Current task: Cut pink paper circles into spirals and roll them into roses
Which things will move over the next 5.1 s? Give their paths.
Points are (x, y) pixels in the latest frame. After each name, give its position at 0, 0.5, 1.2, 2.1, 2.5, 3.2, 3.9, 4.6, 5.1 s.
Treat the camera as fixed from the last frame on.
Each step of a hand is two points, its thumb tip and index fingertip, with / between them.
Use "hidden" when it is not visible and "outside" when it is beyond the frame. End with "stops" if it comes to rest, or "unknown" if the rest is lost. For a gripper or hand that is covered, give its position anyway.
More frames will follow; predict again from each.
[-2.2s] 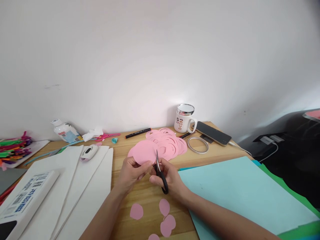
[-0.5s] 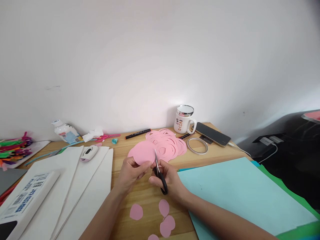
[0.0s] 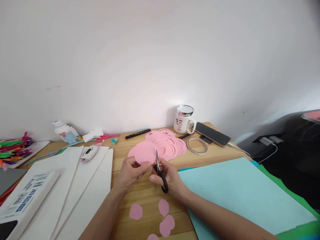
right hand: (149, 181)/(154, 169) (149, 178)/(154, 171) (148, 185)/(154, 170) (148, 179)/(154, 172) (147, 182)/(153, 165) (149, 179)/(153, 162) stops

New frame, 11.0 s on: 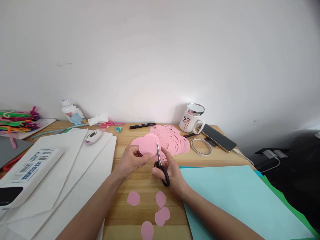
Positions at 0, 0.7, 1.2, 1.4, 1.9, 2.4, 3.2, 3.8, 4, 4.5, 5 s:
right hand: (151, 169)/(157, 148) (150, 170)/(156, 149) (151, 169)/(156, 150) (151, 169)/(156, 150) (151, 170)/(155, 152) (151, 172)/(156, 151) (153, 169)/(157, 152) (150, 174)/(155, 153) stops

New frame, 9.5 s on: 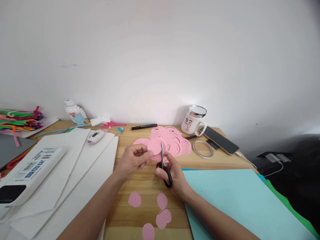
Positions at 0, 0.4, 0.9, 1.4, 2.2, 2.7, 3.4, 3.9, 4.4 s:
left hand: (155, 153)/(149, 158) (152, 148)/(148, 153) (157, 155)/(152, 165) (155, 154)/(148, 166) (151, 150)/(145, 161) (154, 151)/(147, 164) (156, 153)/(148, 165) (155, 152)/(148, 164) (153, 150)/(149, 159)
right hand: (154, 169)/(158, 157) (155, 170)/(157, 158) (152, 175)/(155, 159) (149, 173)/(154, 163) (153, 170)/(156, 165) (152, 175)/(155, 170) (154, 174)/(156, 167) (153, 177)/(156, 167) (152, 177)/(156, 168)

